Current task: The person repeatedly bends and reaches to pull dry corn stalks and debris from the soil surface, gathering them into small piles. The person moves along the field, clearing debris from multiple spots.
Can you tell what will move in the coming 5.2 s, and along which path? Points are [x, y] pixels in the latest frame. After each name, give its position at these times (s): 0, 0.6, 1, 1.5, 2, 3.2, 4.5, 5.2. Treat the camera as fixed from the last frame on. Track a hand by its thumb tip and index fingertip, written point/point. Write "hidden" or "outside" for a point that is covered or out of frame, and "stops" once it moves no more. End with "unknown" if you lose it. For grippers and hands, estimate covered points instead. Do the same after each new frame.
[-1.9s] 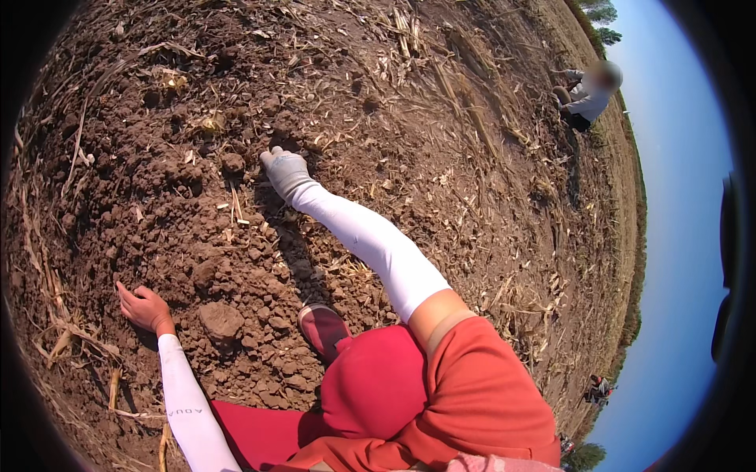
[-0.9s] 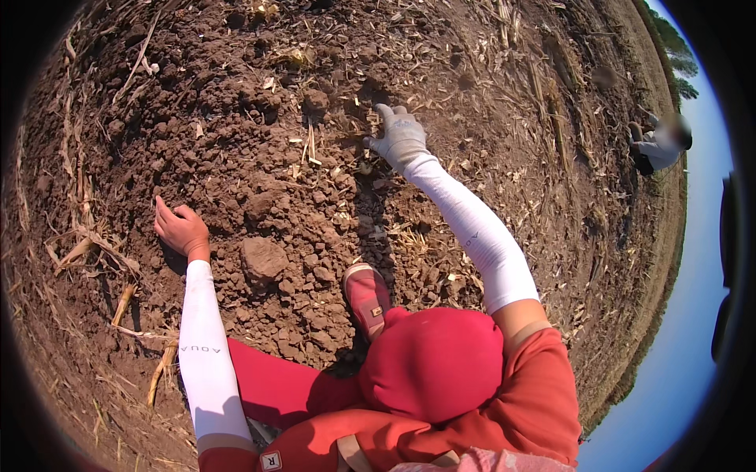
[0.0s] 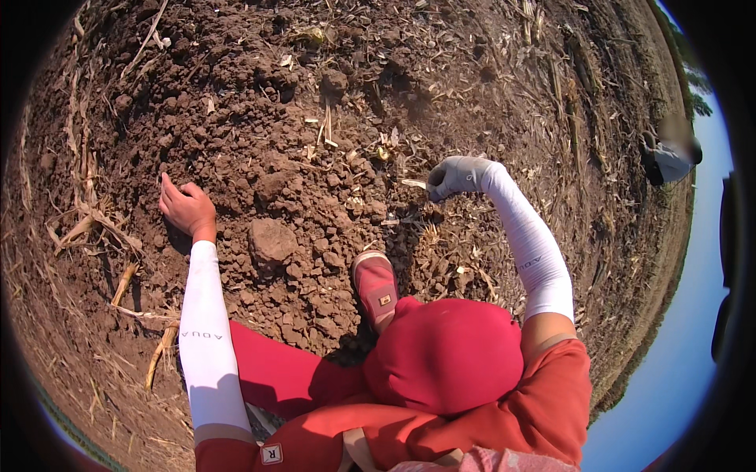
small pale husk strip: [328, 123] [328, 123] [328, 123] [364, 164] hidden hidden hidden hidden
short pale stalk fragment: [415, 184] [411, 167] hidden hidden hidden hidden hidden hidden
left hand: [182, 185]/[164, 173] [182, 184]/[163, 173] [181, 184]/[163, 173] [181, 187]/[163, 175] [183, 185]/[165, 173] [186, 195]/[167, 180] [200, 188]/[171, 180] [125, 214]/[116, 240]
right hand: [431, 198]/[428, 194] [410, 180]/[410, 168] [357, 133]/[368, 131] [357, 155]/[357, 156] [340, 95]/[350, 71] [352, 44]/[356, 29] [300, 12]/[312, 10] [310, 20]/[320, 15]

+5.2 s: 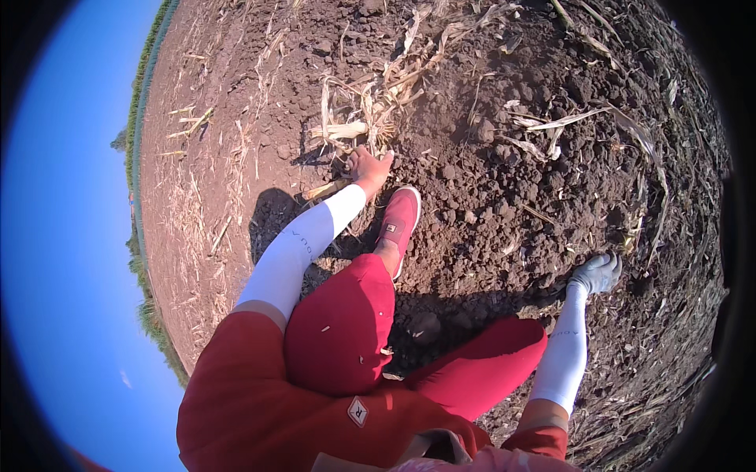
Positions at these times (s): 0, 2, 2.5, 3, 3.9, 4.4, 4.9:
bunch of dry corn leaves: [405, 68] [412, 39] [376, 20] [363, 59] [507, 177] [424, 58] [444, 56]
thick pale corn stalk piece: hidden hidden hidden [370, 106] [445, 200] [443, 142] [437, 80]
left hand: [389, 154]/[361, 148] [396, 73]/[389, 65] [364, 47]/[362, 50] [370, 83]/[365, 87] [463, 172]/[475, 169] [396, 74]/[399, 61] [420, 88]/[420, 86]
right hand: [607, 255]/[615, 254] [597, 287]/[587, 289] [599, 301]/[594, 303] [597, 294]/[589, 297] [597, 284]/[589, 287] stops

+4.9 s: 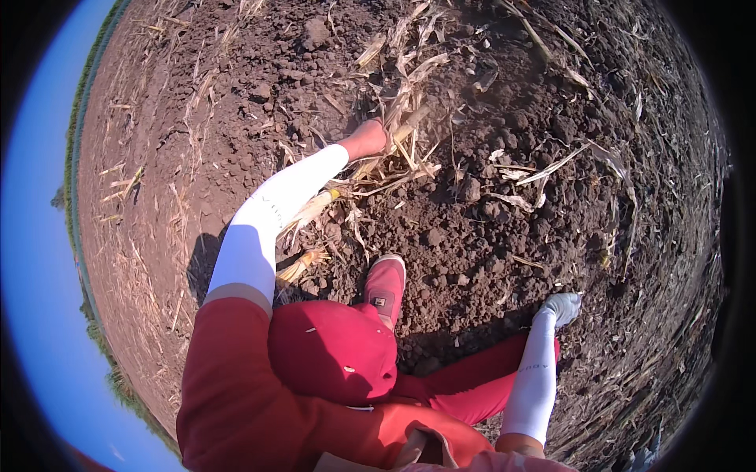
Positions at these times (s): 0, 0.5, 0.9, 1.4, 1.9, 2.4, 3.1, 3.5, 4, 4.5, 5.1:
bunch of dry corn leaves: [408, 97] [437, 99] [394, 69] [450, 120] [368, 88] [338, 85] [383, 77] [386, 148] [412, 142] [465, 231] [403, 189]
thick pale corn stalk piece: [406, 129] [433, 303] stops
left hand: [381, 135]/[379, 131] [409, 129]/[409, 122] [386, 111]/[383, 112] [426, 153]/[419, 139] [309, 125]/[306, 122] [319, 117]/[315, 118] [354, 106]/[348, 94] [350, 170]/[360, 147] [369, 155]/[368, 150] [396, 249]/[404, 236] [346, 214]/[349, 200]

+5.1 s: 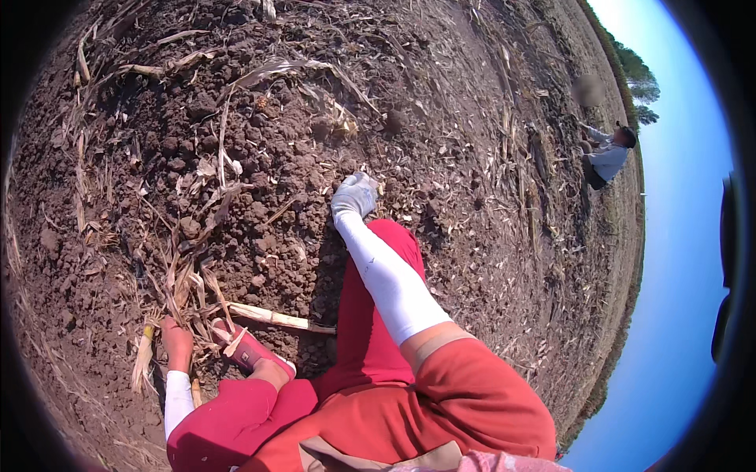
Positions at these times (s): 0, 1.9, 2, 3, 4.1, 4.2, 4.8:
bunch of dry corn leaves: [187, 269] [177, 275] [177, 275] [182, 271] [223, 255] [222, 247] [254, 242]
left hand: [179, 329]/[171, 318] [175, 338]/[172, 331] [175, 338]/[172, 331] [168, 326]/[164, 316] [212, 307]/[211, 298] [212, 301]/[208, 293] [253, 286]/[257, 280]
right hand: [357, 175]/[360, 179] [354, 178]/[358, 181] [354, 178]/[358, 181] [355, 178]/[359, 182] [358, 177]/[363, 178] [355, 176]/[364, 176] [254, 300]/[248, 281]

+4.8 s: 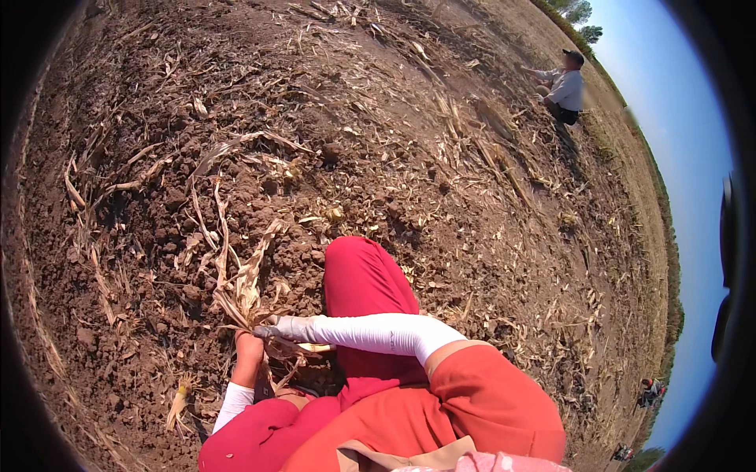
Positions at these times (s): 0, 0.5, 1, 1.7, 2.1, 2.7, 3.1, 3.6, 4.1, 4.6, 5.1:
bunch of dry corn leaves: [243, 289] [255, 287] [267, 276] [293, 241] [459, 275] [402, 352] stops
thick pale corn stalk piece: [310, 346] [310, 346] [310, 346] [310, 346] [310, 346] [290, 340] [238, 331] [241, 338] [244, 344] stops
left hand: [263, 331]/[266, 326] [274, 340]/[273, 332] [266, 333]/[252, 315] [253, 331]/[234, 315] [277, 340]/[272, 332] [283, 354]/[273, 344] [245, 351]/[230, 346] [245, 357]/[232, 351] stops
right hand: [255, 335]/[254, 326] [255, 334]/[251, 336] [261, 313]/[262, 321] [315, 235]/[314, 245] [461, 278]/[467, 286] [355, 201]/[356, 196] [243, 278]/[236, 260] [203, 262]/[188, 250] [208, 224]/[212, 209] [219, 240]/[222, 228] [210, 260]/[210, 250]

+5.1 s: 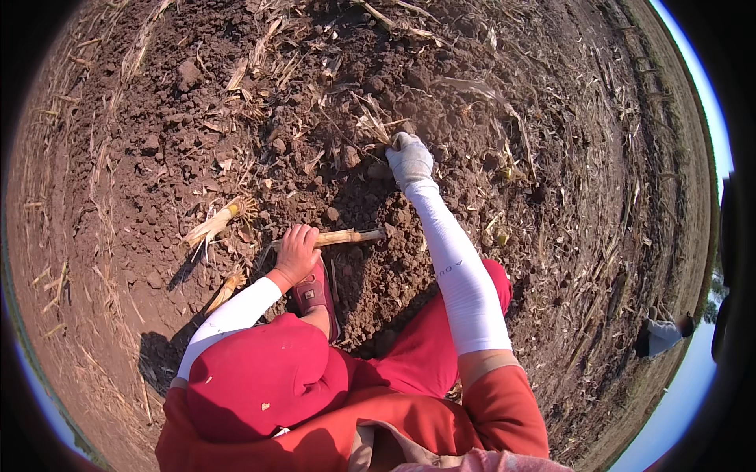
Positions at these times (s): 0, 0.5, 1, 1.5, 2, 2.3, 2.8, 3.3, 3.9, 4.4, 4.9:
thick pale corn stalk piece: [335, 237] [334, 239] [334, 248] [334, 219] [438, 225] [546, 290] hidden hidden hidden hidden hidden
long bent dry corn leaf: [465, 86] [465, 86] [492, 101] [474, 132] [500, 169] [598, 262] hidden hidden hidden hidden hidden
left hand: [317, 250]/[315, 232] [313, 251]/[314, 233] [315, 256]/[315, 237] [325, 241]/[320, 226] [379, 269]/[390, 241] [360, 278]/[365, 266] [341, 276]/[344, 271] [342, 277]/[347, 273] [315, 284]/[323, 284] [312, 303]/[321, 306] [324, 306]/[342, 304]
right hand: [388, 150]/[397, 143] [390, 111]/[395, 107] [457, 92]/[456, 89] [423, 179]/[429, 166] [437, 221]/[448, 214] [547, 290]/[554, 288] [507, 234]/[515, 225] [425, 214]/[427, 195] [421, 213]/[425, 193] stops

